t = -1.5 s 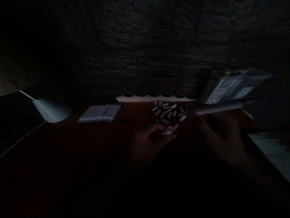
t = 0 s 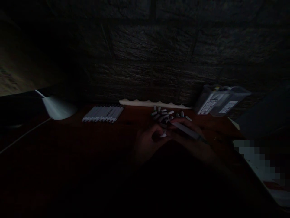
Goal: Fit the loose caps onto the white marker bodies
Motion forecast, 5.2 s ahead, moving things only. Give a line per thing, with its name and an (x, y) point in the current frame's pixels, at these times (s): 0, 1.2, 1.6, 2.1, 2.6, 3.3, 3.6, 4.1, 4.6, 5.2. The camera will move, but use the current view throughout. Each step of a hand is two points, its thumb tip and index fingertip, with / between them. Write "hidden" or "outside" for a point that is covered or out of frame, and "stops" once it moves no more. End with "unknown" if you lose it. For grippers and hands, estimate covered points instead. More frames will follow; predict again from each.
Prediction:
white marker body: (187, 130) (191, 119) (192, 115) (176, 126) (184, 128) (185, 138) (184, 138) (177, 134) (141, 104) (166, 126)
white marker cap with red end: (163, 134) (162, 130) (171, 139) (166, 138) (173, 140) (160, 134) (163, 137) (165, 137) hidden hidden
left hand: (169, 137)/(162, 137) (166, 132)/(165, 133) (177, 144)/(172, 143) (175, 143)/(173, 142) (177, 144)/(175, 142) (167, 140)/(162, 140) (172, 144)/(166, 143) (171, 144)/(172, 141) (153, 114)/(152, 111) (170, 129)/(170, 132)
right hand: (170, 134)/(171, 123) (183, 117)/(180, 114) (182, 126)/(179, 126) (173, 139)/(175, 139) (175, 135)/(174, 135) (182, 120)/(188, 135) (182, 121)/(188, 135) (189, 116)/(176, 129) (163, 136)/(157, 132) (191, 115)/(192, 109)

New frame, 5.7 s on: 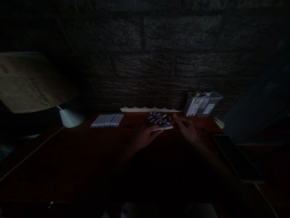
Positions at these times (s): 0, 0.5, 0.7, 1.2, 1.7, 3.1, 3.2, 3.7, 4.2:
white marker body: (160, 128) (171, 140) (169, 140) (163, 127) (163, 124) (176, 139) stops
white marker cap with red end: hidden hidden hidden (155, 130) (155, 128) (176, 156) stops
left hand: (161, 132)/(161, 130) (169, 143)/(168, 141) (169, 143)/(168, 140) (162, 130)/(163, 124) (158, 121)/(158, 129) (176, 153)/(179, 146) stops
right hand: (173, 115)/(172, 125) (177, 114)/(175, 131) (177, 114)/(174, 129) (170, 118)/(172, 127) (175, 116)/(173, 121) (181, 114)/(173, 121) stops

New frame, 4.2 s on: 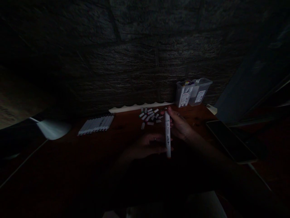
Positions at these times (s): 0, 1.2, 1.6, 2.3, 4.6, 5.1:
white marker body: (168, 134) (164, 115) (194, 67) (184, 94) stops
white marker cap with red end: (169, 153) (157, 124) (183, 77) hidden hidden hidden
white marker cap with red end: (167, 114) (171, 102) (209, 51) (186, 84) stops
left hand: (168, 150)/(172, 141) (156, 126)/(158, 124) (153, 125)/(157, 126) (152, 124)/(156, 126) unknown
right hand: (168, 107)/(161, 115) (167, 105)/(168, 106) (202, 53)/(209, 48) (213, 107)/(209, 107) (166, 118)/(163, 119) (166, 119)/(163, 120)

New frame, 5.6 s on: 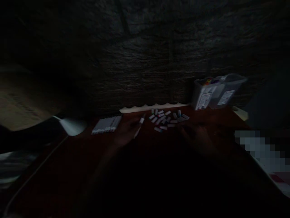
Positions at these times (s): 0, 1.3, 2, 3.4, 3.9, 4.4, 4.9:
white marker body: hidden (165, 144) (190, 124) (189, 124) (198, 107) (190, 133) (205, 118)
white marker cap with green end: hidden hidden (158, 131) (149, 123) (160, 128) (163, 132) (160, 128)
right hand: (179, 126)/(176, 127) (172, 132)/(167, 129) (190, 112)/(186, 113) (191, 113)/(184, 109) (184, 117)/(183, 124) (174, 137)/(171, 132) (185, 121)/(183, 121)

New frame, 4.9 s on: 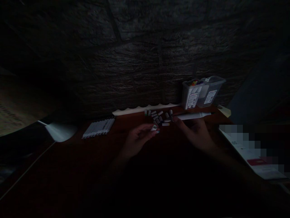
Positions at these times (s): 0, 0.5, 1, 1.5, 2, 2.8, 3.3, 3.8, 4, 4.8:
white marker body: (193, 116) (190, 123) (183, 131) (192, 117) (192, 120) (179, 136) (187, 123) (179, 135) (185, 124) (157, 116)
white marker cap with green end: (154, 128) (157, 130) (157, 131) (158, 131) (156, 132) (155, 134) (156, 132) (155, 133) (157, 134) (158, 132)
left hand: (157, 132)/(157, 127) (158, 133)/(159, 129) (158, 135)/(160, 129) (158, 133)/(161, 130) (160, 136)/(158, 129) (160, 137)/(160, 132) (159, 135)/(158, 130) (160, 136)/(159, 131) (161, 136)/(160, 131) (162, 134)/(161, 129)
right hand: (176, 119)/(175, 120) (172, 126)/(171, 122) (169, 135)/(164, 130) (178, 120)/(174, 117) (176, 120)/(174, 117) (167, 139)/(162, 132) (176, 123)/(174, 120) (167, 137)/(162, 131) (172, 127)/(169, 125) (175, 123)/(171, 119)

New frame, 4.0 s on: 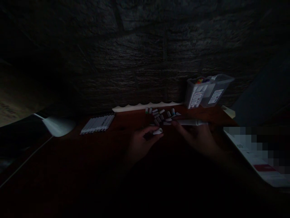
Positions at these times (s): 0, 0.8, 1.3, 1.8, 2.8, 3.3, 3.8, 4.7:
white marker body: (189, 122) (158, 113) (154, 114) (152, 112) (161, 114) (169, 120) (168, 121) (166, 119)
white marker cap with green end: hidden hidden hidden hidden (178, 106) (182, 100) stops
left hand: (162, 134)/(161, 128) (163, 132)/(163, 127) (161, 130)/(160, 124) (159, 127)/(157, 122) (157, 129)/(160, 130) (162, 135)/(164, 134) stops
right hand: (174, 126)/(172, 123) (178, 121)/(173, 117) (176, 122)/(174, 117) (173, 122)/(169, 114) (179, 104)/(178, 99) (185, 102)/(186, 96) unknown

